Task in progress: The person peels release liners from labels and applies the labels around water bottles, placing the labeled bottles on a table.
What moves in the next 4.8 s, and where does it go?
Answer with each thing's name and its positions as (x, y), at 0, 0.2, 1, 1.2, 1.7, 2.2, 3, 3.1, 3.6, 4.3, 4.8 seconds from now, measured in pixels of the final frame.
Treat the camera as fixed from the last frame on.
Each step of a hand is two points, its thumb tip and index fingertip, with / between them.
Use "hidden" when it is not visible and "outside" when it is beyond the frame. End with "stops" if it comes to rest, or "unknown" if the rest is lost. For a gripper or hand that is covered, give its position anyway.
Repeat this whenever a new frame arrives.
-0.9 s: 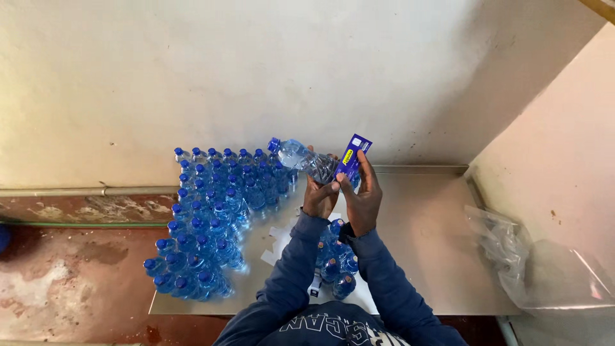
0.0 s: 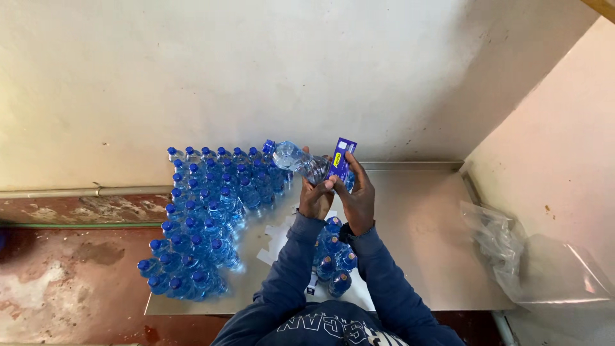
clear water bottle with blue cap: (307, 164) (307, 166) (300, 175) (298, 179) (293, 184) (256, 203) (259, 212) stops
blue and yellow bottle label: (340, 161) (339, 163) (326, 185) (324, 190) (316, 196) hidden hidden hidden hidden hidden hidden
stack of blue and yellow labels: hidden hidden hidden hidden hidden (372, 269) (372, 269) (372, 269) (370, 271) (374, 277) (363, 255)
left hand: (333, 183)/(314, 152) (333, 185)/(315, 152) (316, 194)/(310, 159) (313, 201)/(311, 169) (291, 178)/(299, 168) (270, 197)/(258, 191) (303, 267)/(293, 242) (310, 298)/(310, 259) (305, 300)/(306, 275) (314, 300)/(304, 274) (312, 289)/(308, 271)
right hand: (331, 179)/(349, 154) (332, 180)/(346, 156) (323, 186)/(327, 165) (313, 197)/(320, 169) (304, 208)/(311, 176) (383, 204)/(391, 189) (371, 293)/(381, 278) (371, 291)/(382, 273) (370, 283)/(379, 277) (374, 288)/(377, 286) (363, 269)/(359, 264)

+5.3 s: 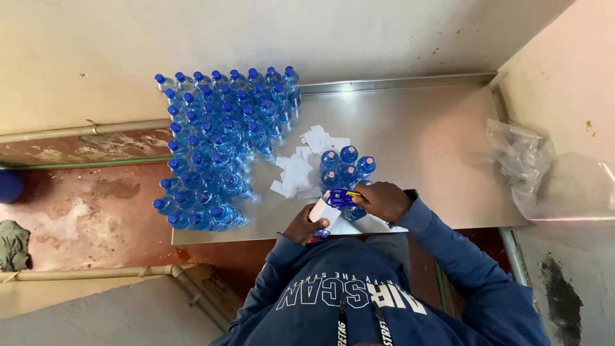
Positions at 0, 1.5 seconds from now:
stack of white and blue labels: (325, 212) (338, 211)
right hand: (356, 197)/(359, 199) (335, 213)/(340, 184)

